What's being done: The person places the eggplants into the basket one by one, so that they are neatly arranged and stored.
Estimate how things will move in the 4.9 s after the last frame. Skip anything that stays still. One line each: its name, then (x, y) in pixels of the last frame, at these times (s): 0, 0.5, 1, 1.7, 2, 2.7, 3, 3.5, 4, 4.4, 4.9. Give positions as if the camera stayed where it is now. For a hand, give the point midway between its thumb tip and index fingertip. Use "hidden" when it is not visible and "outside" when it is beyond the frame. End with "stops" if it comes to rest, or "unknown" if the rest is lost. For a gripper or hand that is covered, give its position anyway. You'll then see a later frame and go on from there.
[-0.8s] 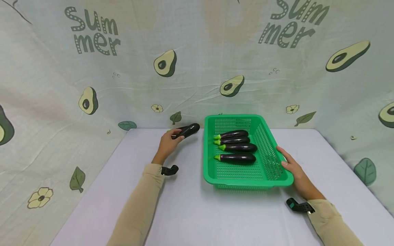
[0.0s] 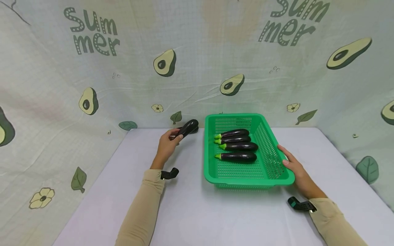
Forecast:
dark purple eggplant: (185, 130) (186, 129) (185, 129) (188, 130) (191, 129) (198, 131) (202, 132) (204, 134) (208, 136) (213, 138) (223, 132)
left hand: (181, 133) (181, 134) (180, 133) (185, 135) (186, 134) (193, 135) (197, 137) (199, 138) (203, 140) (208, 141) (217, 136)

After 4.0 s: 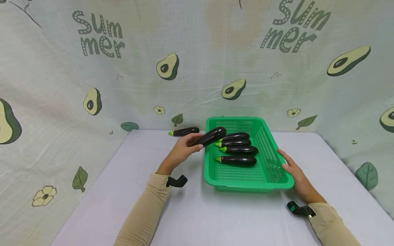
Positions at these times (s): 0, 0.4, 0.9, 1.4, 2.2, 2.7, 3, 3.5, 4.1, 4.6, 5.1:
dark purple eggplant: (209, 138) (214, 140) (224, 135) (228, 136) (238, 140) (242, 147) (244, 150) (247, 154) (246, 160) (240, 172) (240, 172)
left hand: (204, 142) (209, 144) (219, 139) (224, 138) (235, 142) (240, 149) (242, 153) (243, 156) (244, 159) (239, 151) (219, 138)

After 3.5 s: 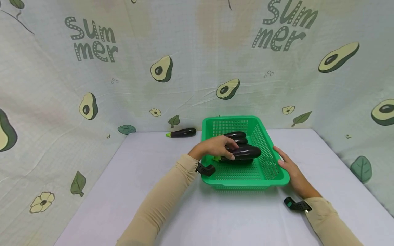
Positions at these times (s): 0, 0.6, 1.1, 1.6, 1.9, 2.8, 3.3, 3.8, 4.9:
dark purple eggplant: (241, 153) (241, 158) (235, 170) stops
left hand: (239, 155) (240, 158) (234, 150) (214, 138) (198, 135) (179, 135) (176, 133) (178, 130) (178, 135)

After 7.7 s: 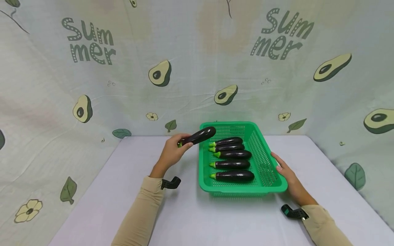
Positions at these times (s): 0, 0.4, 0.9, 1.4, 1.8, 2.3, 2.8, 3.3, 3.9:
dark purple eggplant: (198, 137) (202, 139) (208, 140) (215, 146) (216, 145) (226, 147) (233, 155) (238, 159) (247, 170)
left hand: (192, 141) (196, 142) (201, 144) (208, 149) (210, 148) (219, 149) (226, 156) (234, 160) (242, 170)

